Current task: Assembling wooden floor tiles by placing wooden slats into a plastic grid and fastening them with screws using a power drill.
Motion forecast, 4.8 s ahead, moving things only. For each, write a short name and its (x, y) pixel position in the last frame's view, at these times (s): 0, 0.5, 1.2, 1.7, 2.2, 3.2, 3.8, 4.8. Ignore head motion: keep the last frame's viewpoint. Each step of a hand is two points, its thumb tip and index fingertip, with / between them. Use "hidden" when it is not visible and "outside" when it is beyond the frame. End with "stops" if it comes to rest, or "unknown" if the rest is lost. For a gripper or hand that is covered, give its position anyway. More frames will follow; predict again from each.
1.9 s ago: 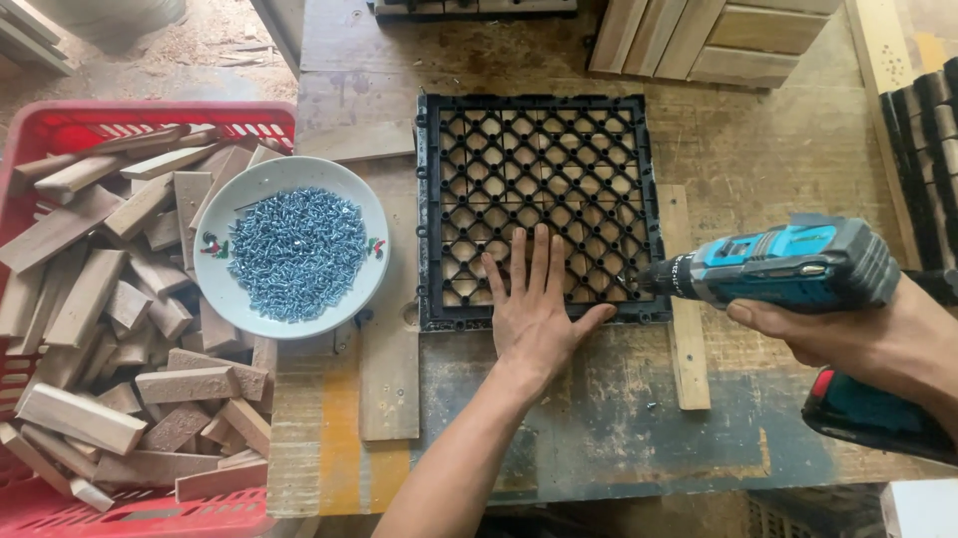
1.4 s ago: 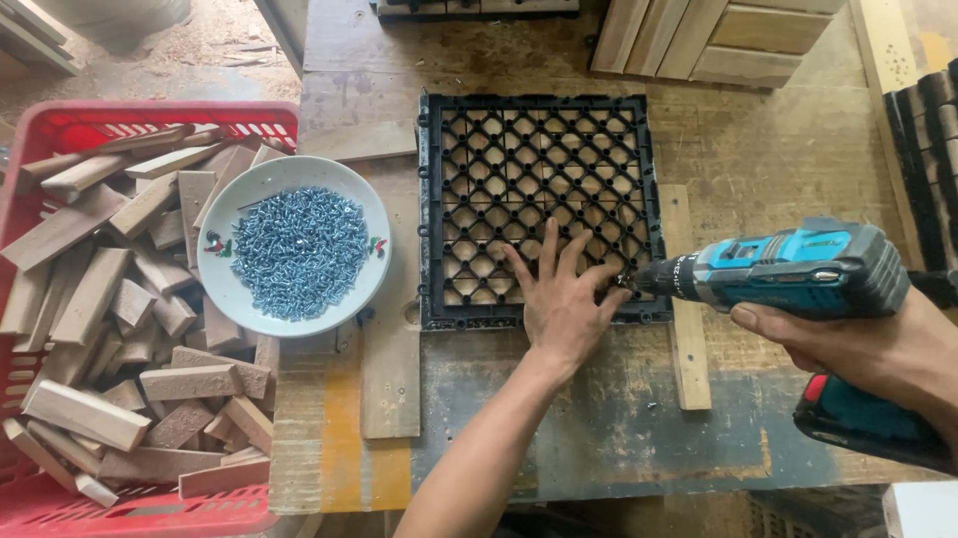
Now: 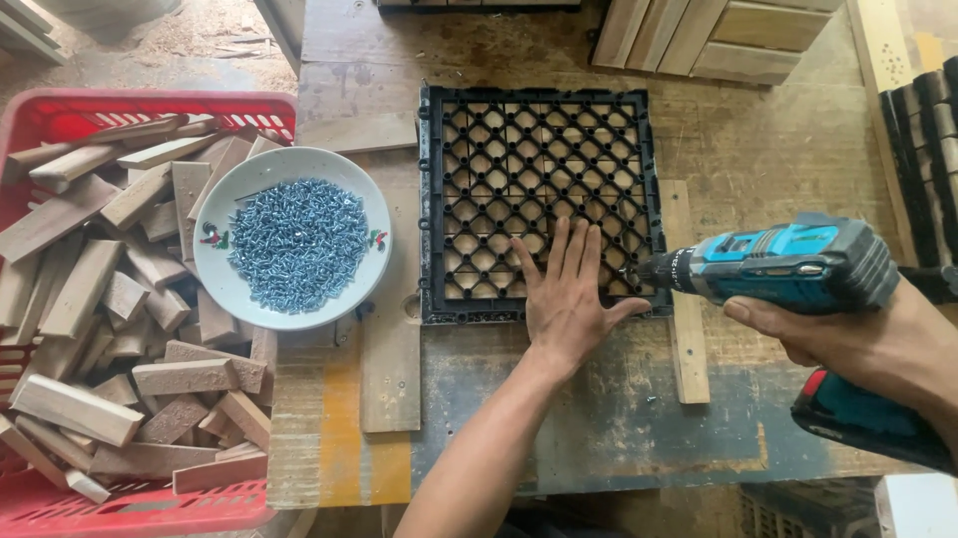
blue and black cordless drill: (790, 267) (767, 241) (729, 239) (794, 245) (759, 351) (768, 287) (696, 260) (668, 278)
small metal screw: hidden hidden hidden hidden (471, 264) (593, 285) hidden hidden
left hand: (652, 306)/(593, 222) (654, 302)/(596, 231) (645, 305)/(602, 240) (332, 241)/(326, 245) (452, 263)/(448, 243) (590, 317)/(536, 230) (588, 309)/(535, 232) (323, 241)/(320, 243)
right hand: (729, 302)/(774, 316) (721, 300)/(728, 285) (732, 292)/(713, 249) (752, 299)/(766, 264) (699, 371)/(735, 312) (726, 341)/(739, 325) (684, 312)/(674, 266) (680, 330)/(685, 295)

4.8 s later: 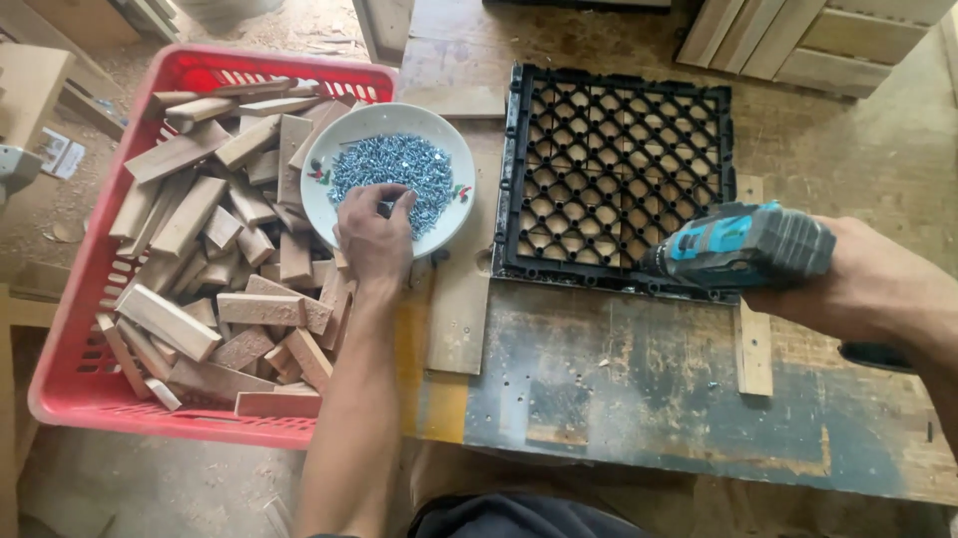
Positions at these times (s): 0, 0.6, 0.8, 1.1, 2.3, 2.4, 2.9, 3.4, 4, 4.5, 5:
blue and black cordless drill: (741, 250) (775, 329) (768, 331) (778, 351) (732, 218) (730, 218) (707, 230) (715, 221) (710, 295) (698, 346) (698, 239)
small metal screw: hidden hidden hidden hidden hidden hidden hidden hidden (511, 254) (521, 262) (538, 252)
left hand: (411, 194)/(408, 196) (531, 232)/(539, 237) (541, 238)/(551, 246) (556, 253)/(568, 267) (579, 278)/(542, 216) (580, 277)/(541, 216) (415, 217)/(402, 209) (394, 203)/(385, 189) (487, 243)/(496, 237) (509, 260)/(521, 260) (515, 263)/(502, 257)
right hand: (751, 299)/(757, 269) (694, 363)/(713, 352) (689, 360)/(710, 354) (714, 378)/(735, 286) (715, 271)/(701, 212) (715, 271)/(701, 211) (713, 279)/(708, 236) (718, 280)/(716, 226) (651, 335)/(680, 276) (679, 360)/(653, 275) (667, 295)/(668, 238)

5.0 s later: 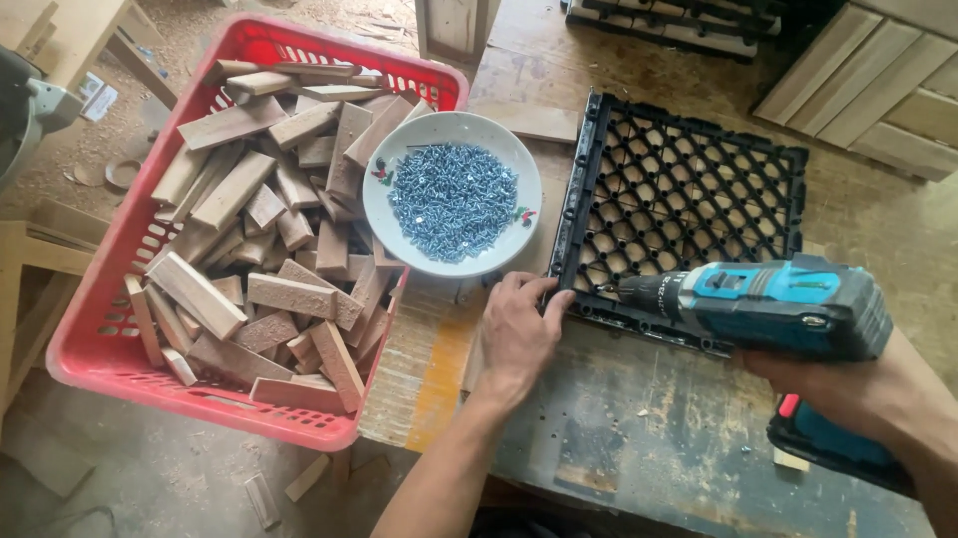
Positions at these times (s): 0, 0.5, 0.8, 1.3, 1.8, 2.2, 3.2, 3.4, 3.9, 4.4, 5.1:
blue and black cordless drill: (778, 306) (718, 253) (721, 238) (696, 276) (657, 268) (673, 267) (845, 341) (816, 334) (779, 367) (771, 384) (740, 212)
small metal screw: hidden hidden hidden hidden hidden hidden hidden hidden (573, 265) (580, 277) (587, 230)
left hand: (569, 292)/(553, 281) (568, 297)/(556, 291) (569, 296)/(557, 293) (567, 294)/(555, 292) (565, 293)/(553, 291) (564, 282)/(550, 281) (461, 218)/(435, 204) (456, 211)/(453, 212) (547, 255)/(552, 241) (563, 266)/(577, 274) (575, 281)/(560, 257)
right hand: (736, 358)/(742, 298) (705, 313)/(692, 246) (714, 307)/(698, 207) (706, 329)/(711, 284) (677, 305)/(666, 269) (690, 321)/(684, 277) (781, 377)/(805, 305) (758, 374)/(794, 312) (699, 388)/(740, 329) (709, 384)/(769, 318) (706, 270)/(714, 256)

